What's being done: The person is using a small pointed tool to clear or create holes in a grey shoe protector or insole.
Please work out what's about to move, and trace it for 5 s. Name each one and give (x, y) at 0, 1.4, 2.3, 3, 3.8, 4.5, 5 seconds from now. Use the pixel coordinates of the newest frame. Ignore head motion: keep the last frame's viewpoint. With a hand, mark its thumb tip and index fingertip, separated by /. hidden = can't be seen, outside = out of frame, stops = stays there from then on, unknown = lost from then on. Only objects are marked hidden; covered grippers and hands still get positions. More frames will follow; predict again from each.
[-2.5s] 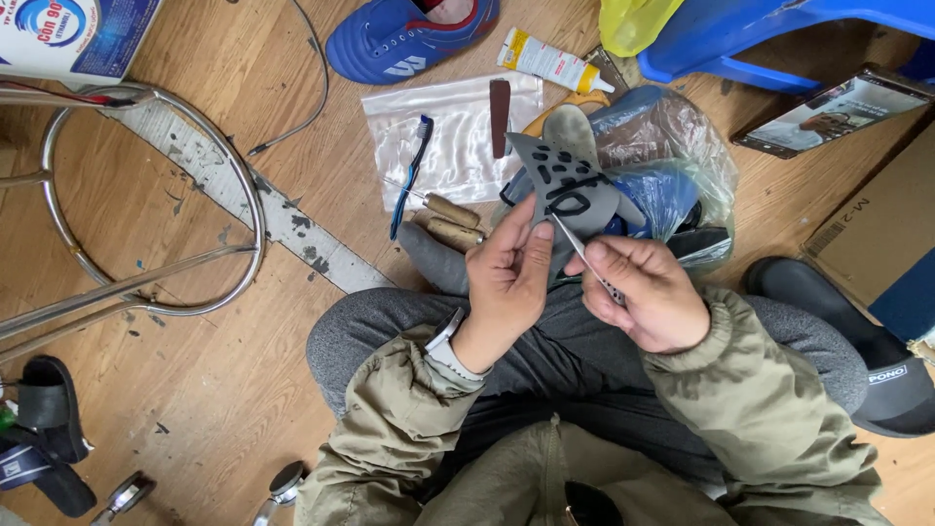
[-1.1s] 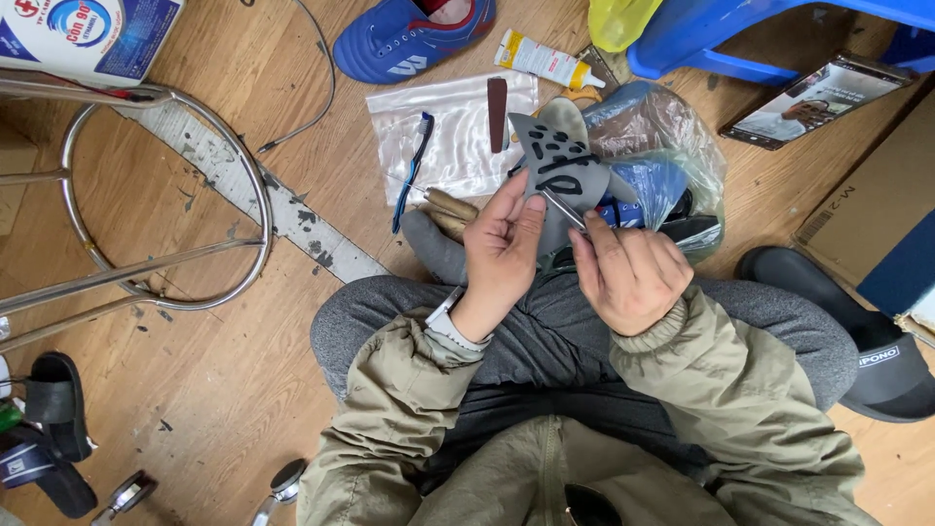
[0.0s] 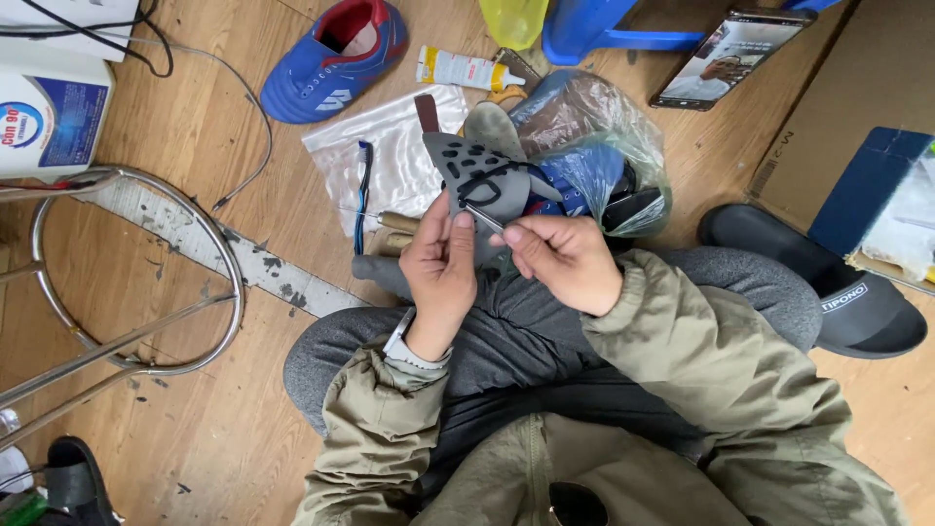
right hand: (513, 230)/(501, 245) (502, 232)/(497, 215) (503, 235)/(499, 213) (502, 239)/(497, 213) (505, 239)/(495, 235) (515, 231)/(497, 236) (503, 236)/(495, 219)

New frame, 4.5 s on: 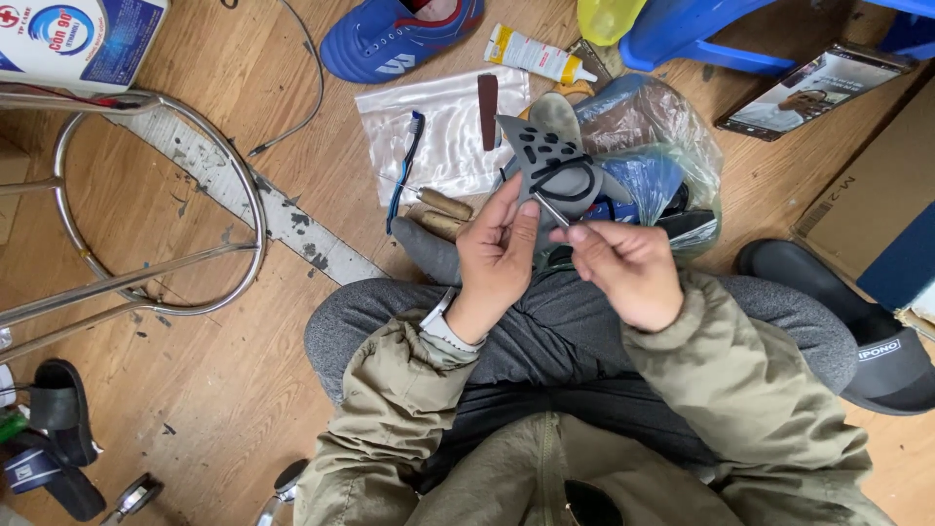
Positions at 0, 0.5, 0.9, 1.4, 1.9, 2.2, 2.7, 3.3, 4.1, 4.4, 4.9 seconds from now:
right hand: (580, 229)/(560, 231) (570, 232)/(563, 213) (577, 226)/(580, 198) (578, 230)/(559, 241) (581, 226)/(560, 239) (570, 227)/(576, 209) (571, 228)/(564, 230) (567, 228)/(558, 230) (573, 224)/(570, 200) (580, 226)/(563, 240) (574, 227)/(573, 203)

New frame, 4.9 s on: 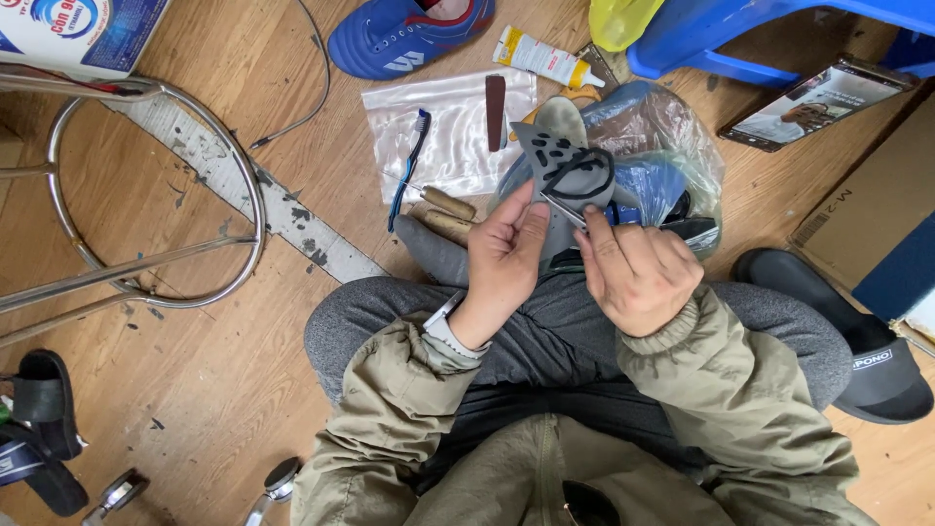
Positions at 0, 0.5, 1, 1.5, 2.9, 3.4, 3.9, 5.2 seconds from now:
metal tweezers: (570, 213) (568, 213) (573, 216) (584, 224) (574, 217) (576, 217) (606, 187) (620, 188)
right hand: (585, 230)/(585, 206) (587, 231)/(588, 205) (584, 232)/(585, 210) (584, 228)/(583, 227) (583, 228)/(588, 203) (583, 228)/(591, 204) (616, 217)/(600, 218) (625, 208)/(617, 199)

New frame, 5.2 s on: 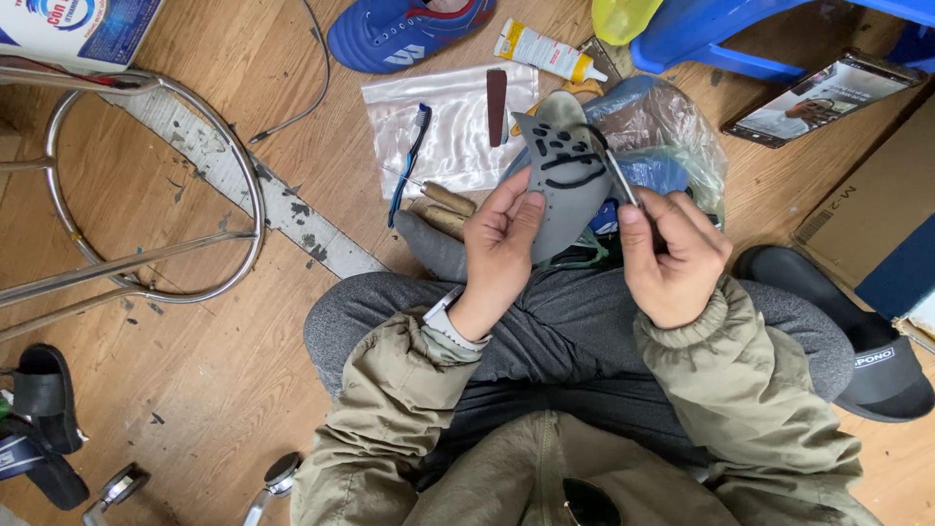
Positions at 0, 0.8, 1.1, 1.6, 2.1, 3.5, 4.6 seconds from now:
grey insole threaded with black lace: (565, 178) (630, 182) (626, 160) (580, 164) (575, 168) (539, 149) (574, 191)
metal tweezers: (624, 183) (681, 194) (671, 187) (698, 125) (610, 212) (669, 180) (642, 152)
left hand: (538, 197)/(539, 165) (553, 222)/(568, 186) (570, 218)/(565, 211) (559, 222)/(561, 164) (557, 214)/(558, 160) (549, 209)/(521, 142) (533, 253)/(488, 188)
right hand: (628, 202)/(620, 193) (648, 195)/(644, 209) (638, 198)/(647, 223) (700, 155)/(661, 146) (621, 223)/(616, 206) (640, 186)/(639, 184) (612, 188)/(612, 181)

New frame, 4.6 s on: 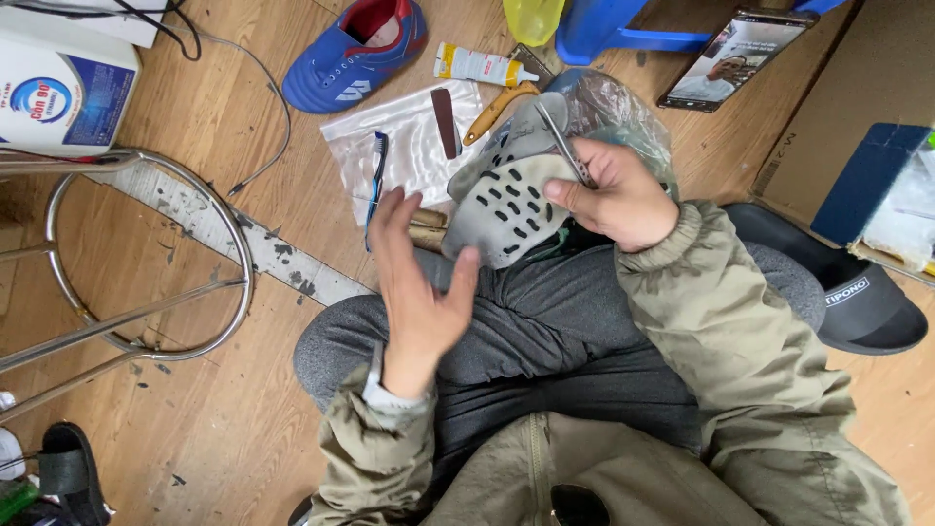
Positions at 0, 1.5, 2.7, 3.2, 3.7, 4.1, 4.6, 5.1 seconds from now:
grey insole threaded with black lace: (511, 190) (463, 191) (466, 190) (456, 190) stops
metal tweezers: (564, 146) (538, 194) (521, 201) stops
left hand: (475, 247)/(429, 196) (469, 170)/(478, 184) (479, 182)/(478, 200) (470, 167)/(473, 189) (468, 172)/(474, 191) (472, 183)/(475, 202) (470, 180)/(476, 200) (467, 171)/(474, 190)
right hand: (544, 182)/(543, 176) (544, 202)/(542, 190) (534, 208)/(523, 216) (536, 204)/(519, 186) (538, 210)/(516, 195) (533, 210)/(520, 203) (534, 210)/(516, 193) (538, 205)/(518, 190)

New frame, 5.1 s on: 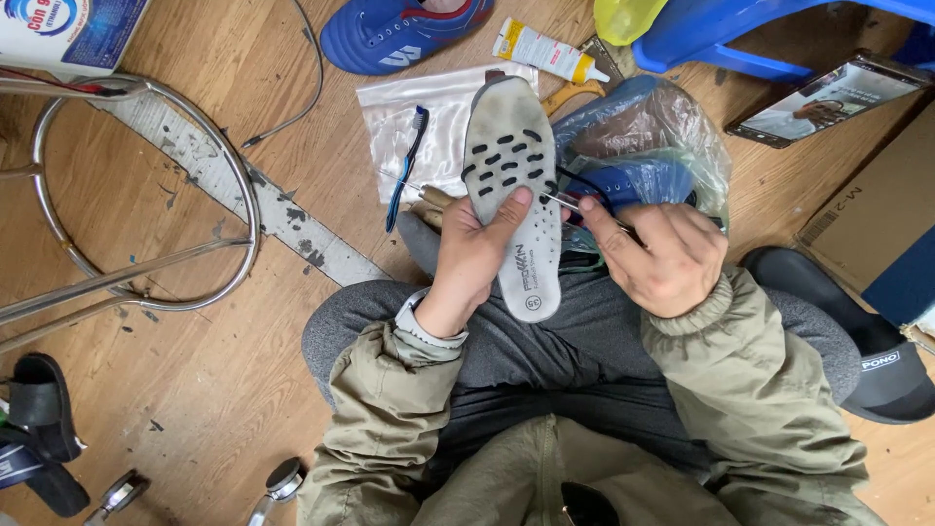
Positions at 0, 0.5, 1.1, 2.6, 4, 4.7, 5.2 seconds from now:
left hand: (536, 174)/(538, 195) (528, 176)/(528, 196) (527, 175)/(528, 197) (534, 189)/(535, 206) (545, 196)/(543, 210) (545, 192)/(545, 209) (539, 184)/(539, 207)
right hand: (605, 221)/(585, 200) (602, 227)/(577, 202) (593, 216)/(578, 198) (587, 228)/(588, 215) (596, 233)/(583, 241) (598, 231)/(577, 241) (585, 220)/(584, 195)

